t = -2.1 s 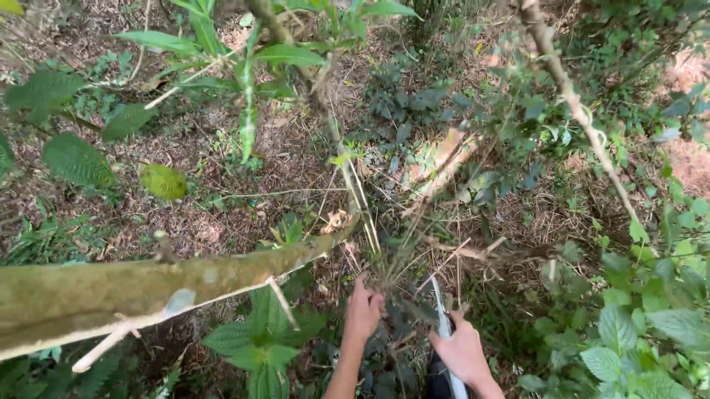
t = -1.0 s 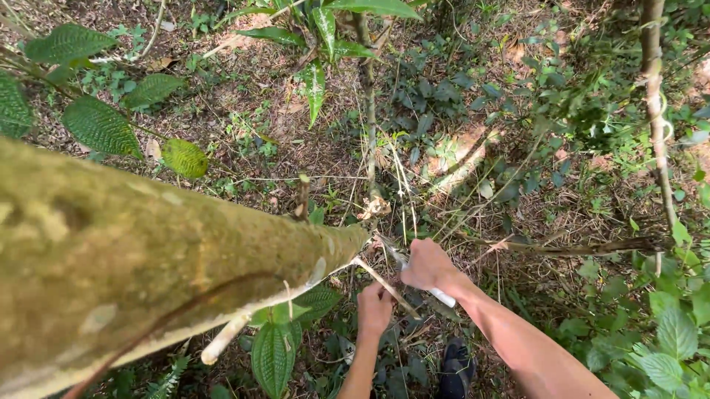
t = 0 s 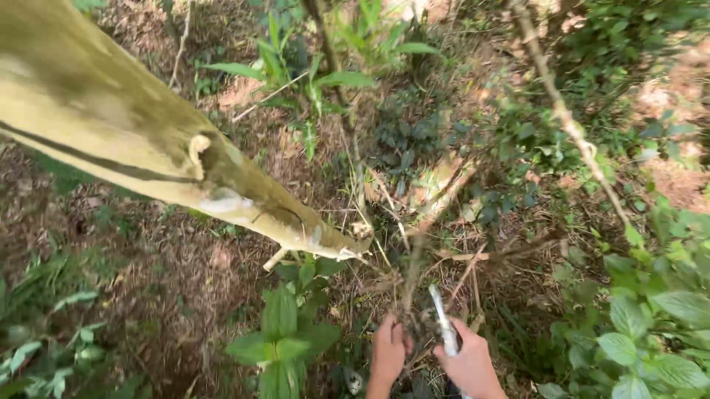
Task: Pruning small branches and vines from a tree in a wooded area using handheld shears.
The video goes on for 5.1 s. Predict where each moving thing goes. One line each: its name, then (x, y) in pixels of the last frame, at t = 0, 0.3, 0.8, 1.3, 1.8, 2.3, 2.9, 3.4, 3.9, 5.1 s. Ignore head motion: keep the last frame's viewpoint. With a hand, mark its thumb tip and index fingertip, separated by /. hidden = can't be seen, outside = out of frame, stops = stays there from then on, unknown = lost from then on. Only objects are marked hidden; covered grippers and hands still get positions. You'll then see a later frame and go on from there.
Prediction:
white-handled pruning shears: (445, 326) (482, 321) (489, 313) (500, 306) (487, 287) (475, 285) (459, 276) (482, 318) (525, 371) outside
bundle of dry twigs and stems: (405, 286) (412, 273) (416, 279) (435, 271) (420, 269) (397, 250) (384, 249) (394, 251) (460, 274) outside
left hand: (400, 324)/(402, 317) (419, 308)/(417, 315) (451, 327)/(426, 309) (472, 297)/(478, 296) (449, 292)/(457, 293) (427, 260)/(405, 256) (413, 263)/(412, 265) (420, 277)/(431, 287) (490, 303)/(498, 314) outside
right hand: (436, 345)/(447, 321) (469, 327)/(472, 329) (476, 319)/(479, 322) (487, 315)/(488, 323) (474, 292)/(476, 299) (461, 291)/(467, 299) (450, 281)/(457, 292) (472, 329)/(468, 326) (522, 384)/(509, 363) outside

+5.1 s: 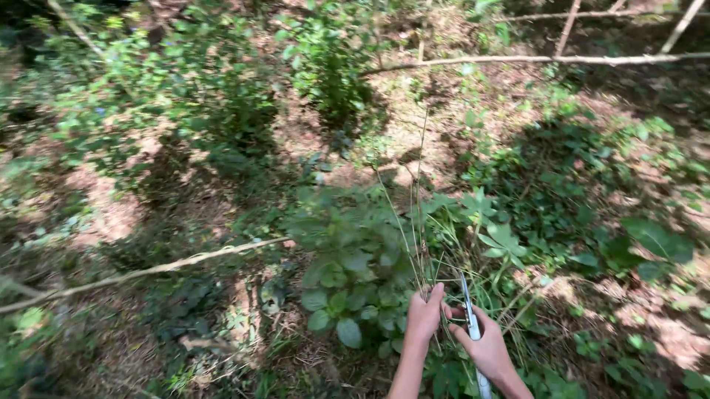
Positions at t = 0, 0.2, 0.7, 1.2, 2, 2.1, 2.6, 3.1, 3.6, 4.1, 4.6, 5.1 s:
white-handled pruning shears: (472, 321) (492, 322) (532, 316) (575, 298) (525, 282) (506, 276) (389, 298) (228, 342) outside outside outside outside
bundle of dry twigs and stems: (422, 266) (451, 264) (486, 261) (483, 249) (483, 249) (483, 249) hidden hidden hidden hidden hidden hidden
left hand: (440, 284)/(444, 294) (468, 281)/(476, 294) (501, 280)/(505, 291) (538, 275)/(502, 250) (508, 290)/(497, 284) (489, 289)/(479, 283) (355, 323)/(336, 308) outside/(128, 379) outside unknown
right hand: (451, 327)/(454, 311) (470, 324)/(476, 310) (515, 317)/(519, 304) (559, 295)/(578, 287) (511, 288)/(524, 269) (493, 285)/(495, 266) (381, 319)/(374, 289) (212, 377)/(200, 339) outside outside outside outside

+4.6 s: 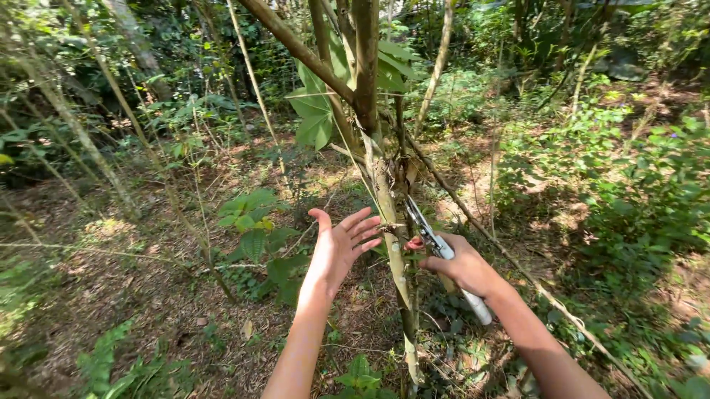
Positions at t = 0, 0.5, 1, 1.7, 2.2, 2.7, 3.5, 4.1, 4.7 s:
white-handled pruning shears: (436, 243) (432, 243) (431, 250) (445, 230) (441, 215) (438, 174) (434, 123) (462, 101) (452, 79)
large green lobed leaf with stalk: (314, 113) (314, 113) (314, 113) (330, 124) (325, 309) hidden hidden hidden hidden
left hand: (311, 208)/(367, 208) (309, 207)/(356, 205) (341, 197)/(356, 196) (343, 201)/(344, 205) (330, 199)/(336, 211) (309, 112)/(320, 121) (313, 15)/(336, 17) outside outside
right hand: (422, 264)/(413, 245) (429, 263)/(405, 246) (428, 271)/(405, 256) (439, 253)/(418, 232) (438, 237)/(414, 219) (425, 197)/(401, 183) (413, 148)/(398, 132) (437, 121)/(426, 113) (429, 98)/(419, 94)

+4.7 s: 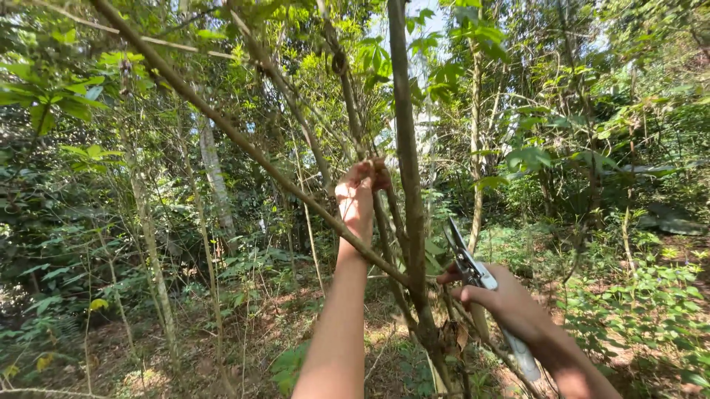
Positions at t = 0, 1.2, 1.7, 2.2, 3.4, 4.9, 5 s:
white-handled pruning shears: (475, 273) (423, 261) (412, 268) (437, 281) (396, 151) (396, 134) (395, 145)
long thin bare twig: (150, 40) (150, 40) (150, 40) (150, 40) (209, 51) (226, 92) (236, 105)
left hand: (373, 170)/(380, 161) (277, 172)/(314, 170) (288, 190)/(314, 184) (308, 180)/(323, 178) (313, 57)/(339, 51) (310, 76)/(333, 68) (307, 86)/(331, 81)
right hand: (454, 293)/(445, 286) (406, 291)/(407, 280) (397, 294)/(398, 286) (408, 311)/(412, 301) (373, 174)/(365, 161) (383, 145)/(381, 154) (385, 157)/(392, 167)

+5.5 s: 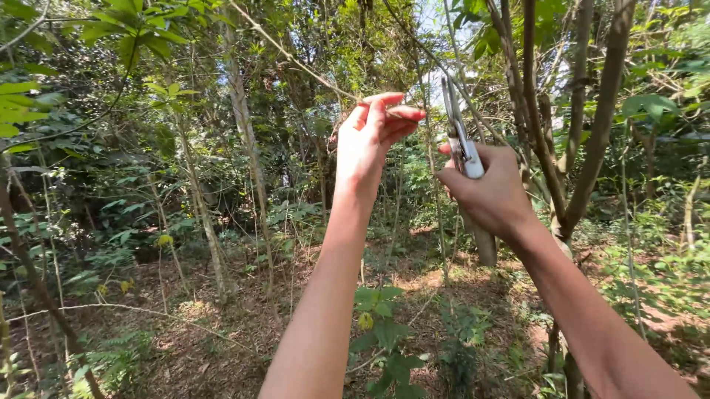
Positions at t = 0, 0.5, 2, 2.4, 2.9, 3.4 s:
white-handled pruning shears: (466, 153) (553, 236) (576, 278) (567, 264) (570, 263) (579, 265)
long thin bare twig: (316, 75) (387, 134) hidden hidden hidden hidden
thin pale green leaf stalk: hidden hidden (512, 192) (509, 176) (507, 174) (464, 200)
left hand: (377, 98)/(400, 96) (439, 168)/(456, 169) (503, 206)/(501, 200) (522, 174)/(509, 192) (498, 168)/(498, 172) (417, 180)/(428, 185)
right hand: (444, 173)/(441, 158) (529, 256)/(538, 264) (560, 299)/(548, 286) (547, 285)/(538, 274) (551, 281)/(542, 270) (556, 288)/(548, 275)

